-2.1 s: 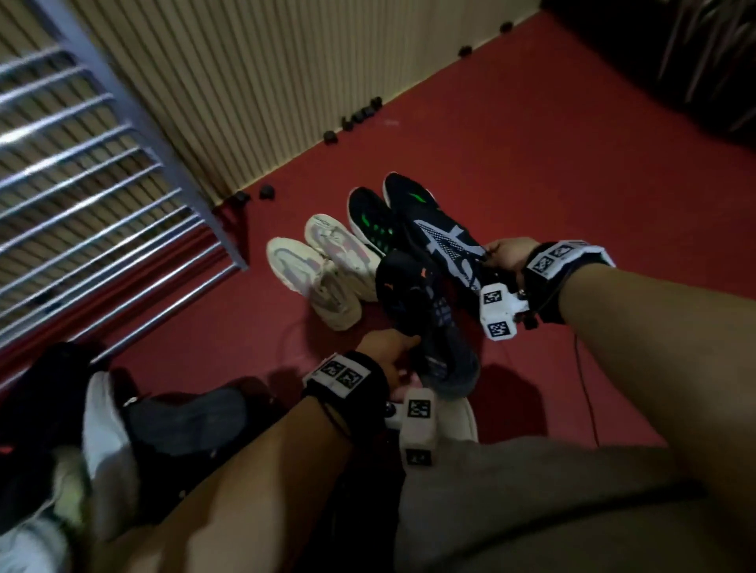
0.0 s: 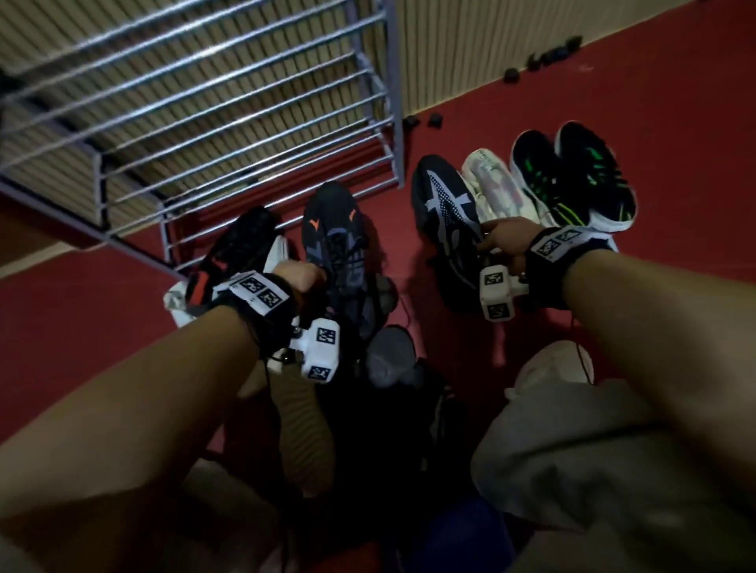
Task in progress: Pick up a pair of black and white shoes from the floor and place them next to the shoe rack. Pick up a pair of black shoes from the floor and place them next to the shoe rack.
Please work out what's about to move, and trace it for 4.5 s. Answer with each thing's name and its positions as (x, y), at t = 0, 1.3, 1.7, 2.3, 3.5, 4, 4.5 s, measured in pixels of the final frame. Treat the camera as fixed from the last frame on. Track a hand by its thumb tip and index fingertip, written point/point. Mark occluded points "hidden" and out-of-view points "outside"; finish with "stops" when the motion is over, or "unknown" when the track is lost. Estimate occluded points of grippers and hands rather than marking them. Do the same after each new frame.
black and white patterned sneaker: (449, 225) (452, 256) (456, 247) (463, 233) (668, 273) (657, 299) (643, 330)
black and white patterned sneaker: hidden (379, 354) (415, 360) (396, 301) (621, 302) (618, 296) (601, 256)
black sneaker with orange marks: (339, 254) (316, 280) stops
left hand: (324, 280)/(317, 278) (450, 407)/(418, 365) (418, 360)/(394, 323) (381, 275)/(371, 261) (605, 280)/(606, 281) (611, 283)/(612, 281) (542, 240)/(548, 237)
right hand: (475, 250)/(474, 238) (477, 275)/(477, 265) unknown

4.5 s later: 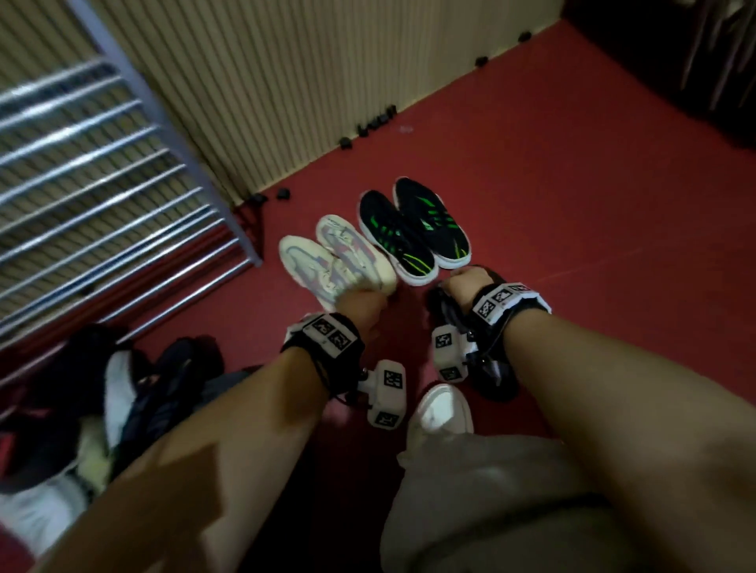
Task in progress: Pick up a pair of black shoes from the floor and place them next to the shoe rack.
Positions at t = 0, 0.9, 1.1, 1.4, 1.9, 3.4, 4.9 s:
black sneaker with orange marks: (171, 390) (171, 390) (171, 390) (179, 416) (149, 427) (230, 324) (245, 323)
black sneaker with orange marks: hidden hidden hidden hidden hidden (215, 399) (180, 376)
left hand: (383, 303)/(384, 301) (47, 427)/(66, 420) (71, 431)/(81, 429) (79, 459)/(95, 452) (93, 474)/(96, 470) (235, 429)/(204, 375) (136, 383)/(152, 370)
right hand: (441, 284)/(445, 279) (150, 356)/(143, 356) (174, 365)/(171, 362) (173, 385)/(215, 361) (153, 425)/(174, 428) (267, 341)/(265, 336) (277, 345)/(276, 336)

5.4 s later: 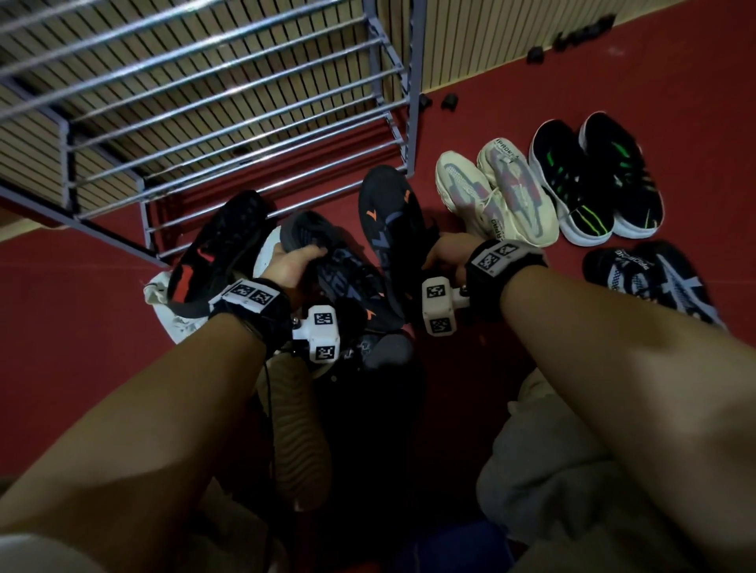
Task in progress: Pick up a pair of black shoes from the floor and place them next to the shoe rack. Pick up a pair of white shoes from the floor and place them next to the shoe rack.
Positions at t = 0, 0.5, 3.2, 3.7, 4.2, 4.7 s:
white sneaker: (268, 252) (268, 252) (268, 252) (268, 252) (268, 252) (266, 289)
left hand: (328, 248)/(317, 244) (338, 263)/(325, 257) (411, 252)/(412, 255) (244, 264)/(253, 261) (247, 293)/(254, 292) (238, 320)/(235, 315)
right hand: (419, 267)/(422, 257) (431, 265)/(431, 247) (477, 246)/(469, 246) (298, 250)/(293, 242) (308, 271)/(313, 266) (271, 299)/(288, 297)

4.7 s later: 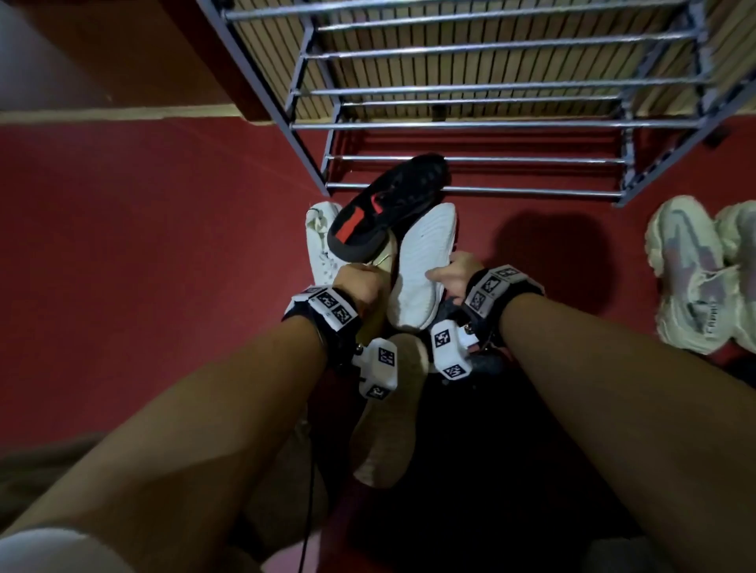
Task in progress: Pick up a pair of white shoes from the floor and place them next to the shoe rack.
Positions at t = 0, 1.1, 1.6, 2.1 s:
white sneaker: (423, 266) (413, 228) (409, 244) (410, 246)
white sneaker: (324, 246) (324, 246) (324, 246) (331, 263)
left hand: (382, 282)/(385, 277) (421, 261)/(430, 243) (366, 229)/(375, 245) (351, 304)/(330, 299)
right hand: (421, 276)/(434, 280) (460, 243)/(460, 225) (430, 278)/(428, 255) (428, 276)/(425, 254)

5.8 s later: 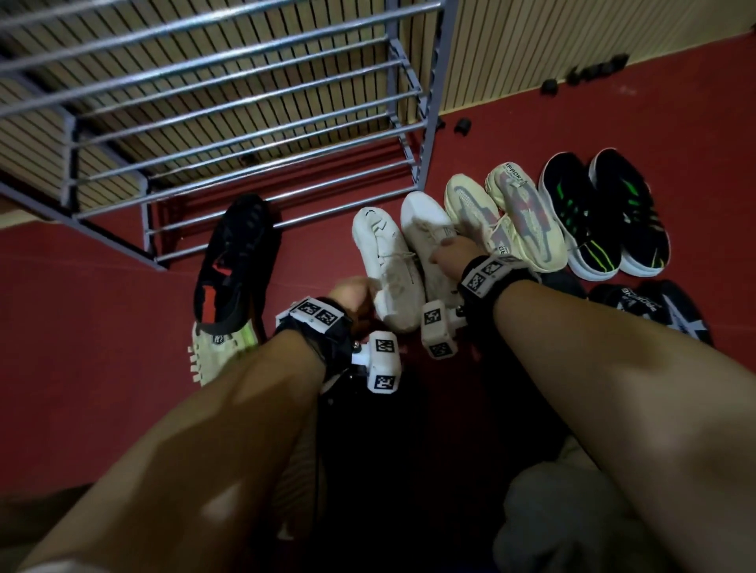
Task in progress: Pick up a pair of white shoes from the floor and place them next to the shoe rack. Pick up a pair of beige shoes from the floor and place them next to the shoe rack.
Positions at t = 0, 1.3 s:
white sneaker: (430, 246) (420, 268)
white sneaker: (389, 268) (376, 280)
beige sneaker: (224, 350) (219, 365)
left hand: (380, 289)/(381, 291) (236, 387)/(233, 394)
right hand: (430, 250)/(440, 243) (285, 397)/(285, 362)

